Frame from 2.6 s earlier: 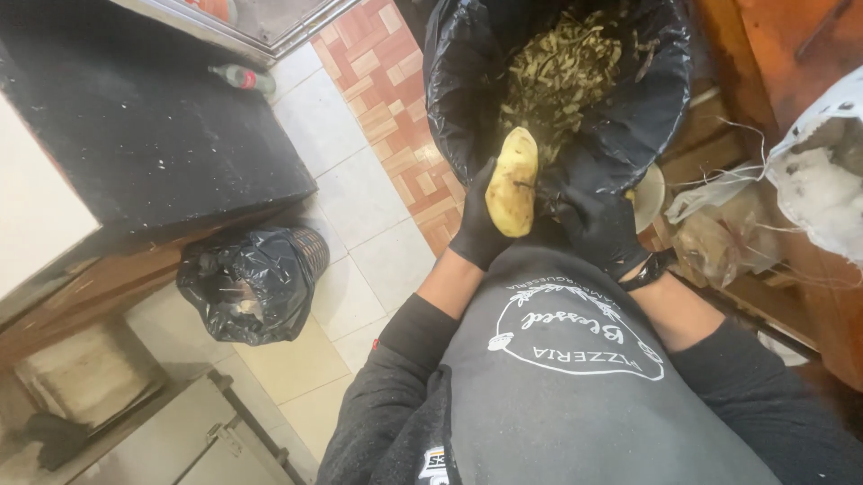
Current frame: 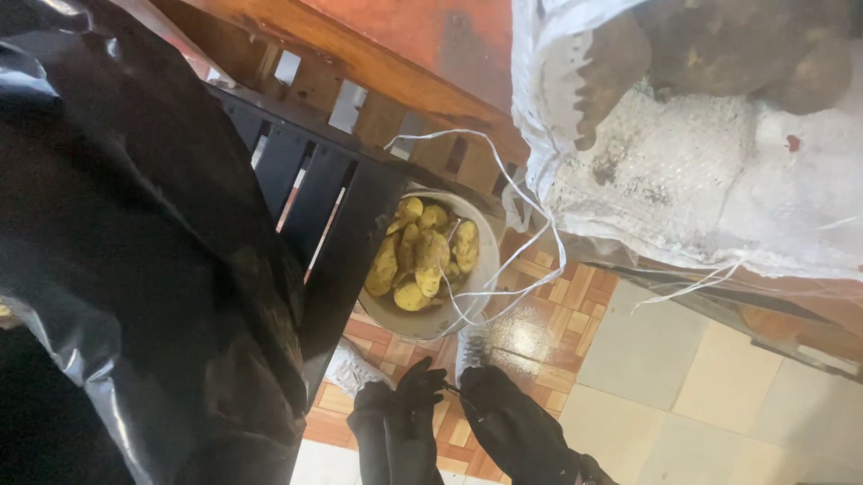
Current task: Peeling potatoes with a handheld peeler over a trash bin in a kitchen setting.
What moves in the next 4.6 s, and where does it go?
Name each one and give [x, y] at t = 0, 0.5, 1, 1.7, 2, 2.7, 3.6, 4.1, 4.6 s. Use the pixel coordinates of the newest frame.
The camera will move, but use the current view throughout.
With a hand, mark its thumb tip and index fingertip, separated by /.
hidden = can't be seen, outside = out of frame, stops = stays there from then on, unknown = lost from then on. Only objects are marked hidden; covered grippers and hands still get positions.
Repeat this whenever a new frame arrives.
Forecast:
handheld peeler: hidden hidden [574, 370] [653, 352] [673, 354] outside [60, 436] outside outside
left hand: [426, 400]/[426, 365] [596, 330]/[630, 290] unknown

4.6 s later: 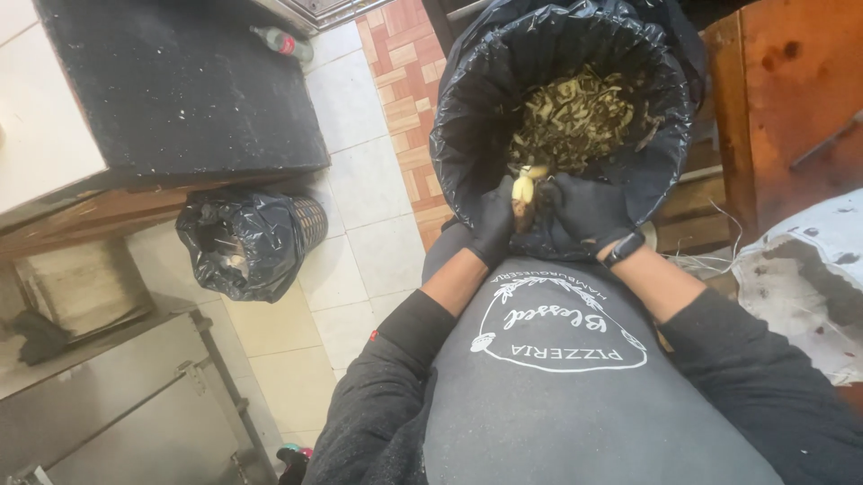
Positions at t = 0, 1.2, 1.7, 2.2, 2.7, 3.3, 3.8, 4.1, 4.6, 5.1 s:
long tapered potato: [523, 197] [521, 193] [517, 190] [515, 192] [510, 198] [519, 198] [519, 204] [521, 216] [471, 153] [532, 178]
handheld peeler: [537, 176] [531, 203] [527, 202] [525, 208] [551, 198] [549, 206] [558, 173] [546, 175] [575, 166] [557, 173]
left hand: [509, 175]/[529, 184] [504, 174]/[526, 172] [510, 173]/[529, 171] [501, 174]/[529, 179] [502, 175]/[528, 179] [503, 176]/[530, 178] [504, 179]/[532, 181] [513, 192]/[534, 190] [452, 156]/[454, 144] [540, 198]/[520, 144]
right hand: [546, 187]/[556, 189] [548, 204]/[559, 203] [534, 208]/[553, 207] [537, 213]/[556, 210] [546, 199]/[561, 194] [552, 207]/[563, 205] [553, 174]/[568, 182] [545, 184]/[565, 189] [583, 173]/[585, 187] [564, 177]/[565, 176]

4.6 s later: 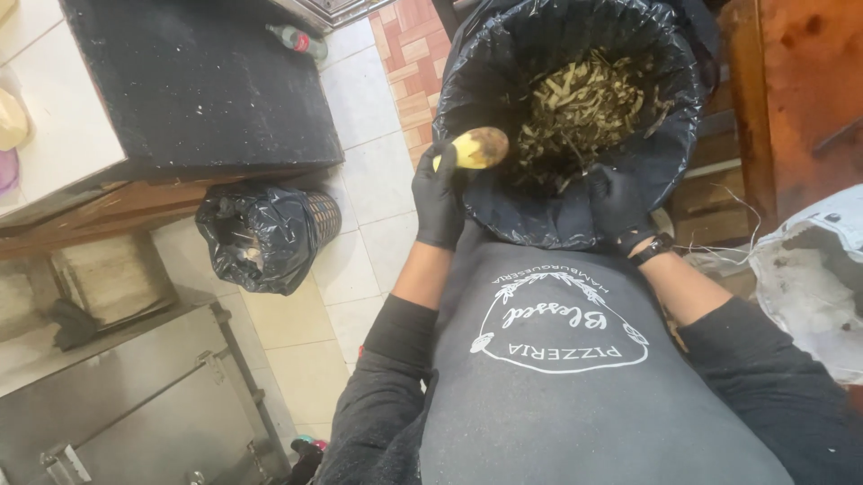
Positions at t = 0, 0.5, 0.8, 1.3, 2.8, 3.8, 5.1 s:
long tapered potato: [475, 150] [536, 175] [541, 171] [534, 189] [527, 187] [528, 187] [517, 146]
handheld peeler: [581, 164] [562, 170] [548, 183] [542, 179] [563, 175] [563, 182] [527, 131]
left hand: [456, 152]/[458, 141] [544, 196]/[525, 141] [562, 195]/[551, 145] [533, 185]/[541, 162] [512, 165]/[538, 167] [516, 162]/[546, 174] [496, 123]/[527, 128]
right hand: [589, 171]/[592, 185] [568, 174]/[570, 173] [560, 189]/[575, 185] [559, 188]/[569, 187] [564, 173]/[571, 174] [560, 178]/[574, 179] [532, 143]/[552, 148]

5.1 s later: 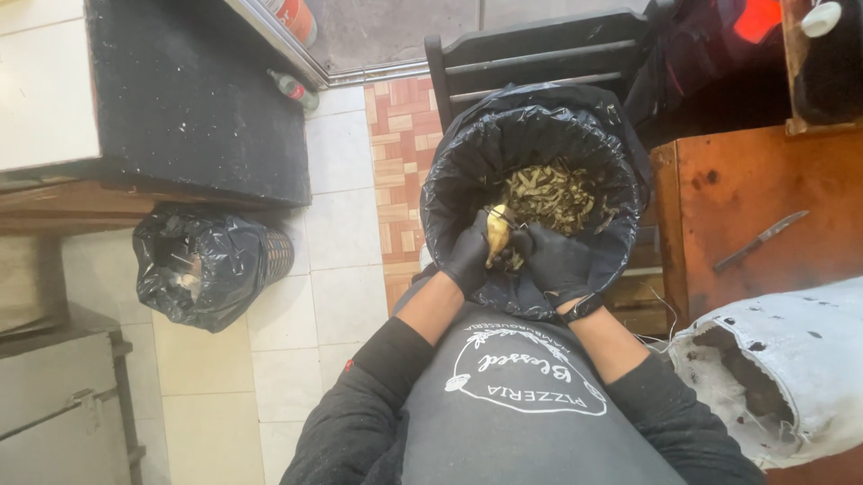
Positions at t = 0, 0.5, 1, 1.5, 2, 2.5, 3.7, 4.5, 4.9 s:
long tapered potato: [498, 233] [493, 238] [472, 229] [468, 228] [479, 237] [486, 245] [489, 254] stops
handheld peeler: [511, 222] [508, 249] [481, 230] [474, 226] [489, 246] [509, 245] [517, 231] [493, 256] [512, 241]
left hand: [484, 210]/[509, 220] [476, 217]/[503, 223] [450, 209]/[481, 221] [449, 211]/[479, 224] [458, 217]/[486, 222] [469, 227]/[494, 230] [479, 235]/[497, 239] [473, 229]/[499, 234] [475, 234]/[500, 246]
right hand: [515, 233]/[529, 241] [511, 255]/[524, 256] [486, 238]/[504, 245] [479, 232]/[497, 242] [502, 250]/[516, 249] [511, 242]/[520, 243] [512, 236]/[526, 243] [504, 262]/[518, 263] [513, 245]/[525, 246]

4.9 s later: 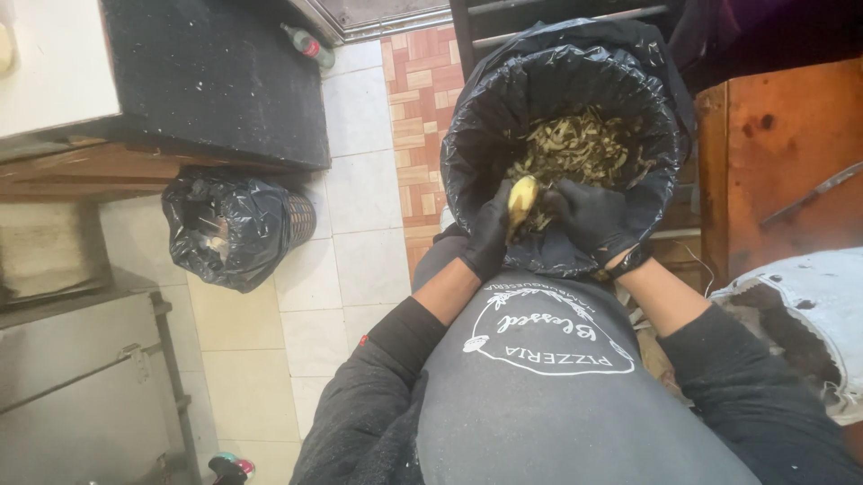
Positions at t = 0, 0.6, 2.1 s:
long tapered potato: [520, 202] [529, 215] [532, 216]
handheld peeler: [545, 189] [569, 199] [571, 196]
left hand: [506, 181]/[532, 195] [516, 184]/[548, 201] [513, 185]/[546, 201]
right hand: [547, 192]/[559, 195] [568, 196]/[576, 200] [575, 197]/[583, 205]

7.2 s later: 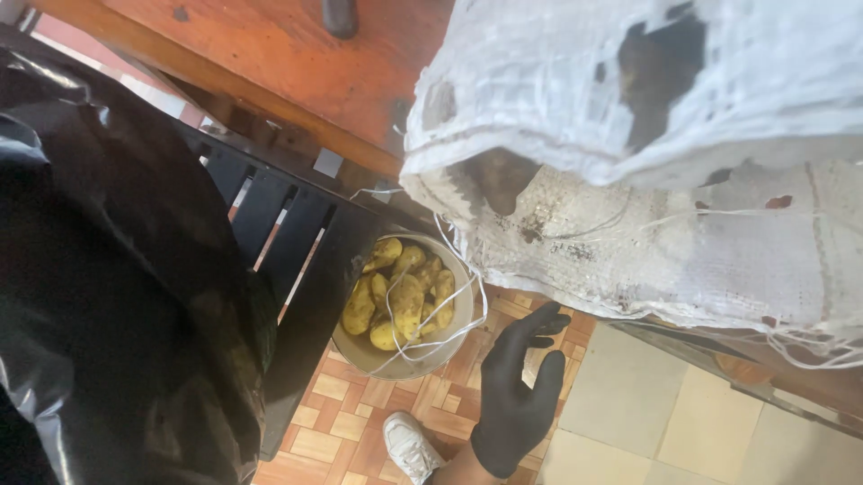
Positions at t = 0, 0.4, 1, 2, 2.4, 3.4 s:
left hand: [558, 356]/[554, 311] [596, 349]/[583, 326] unknown

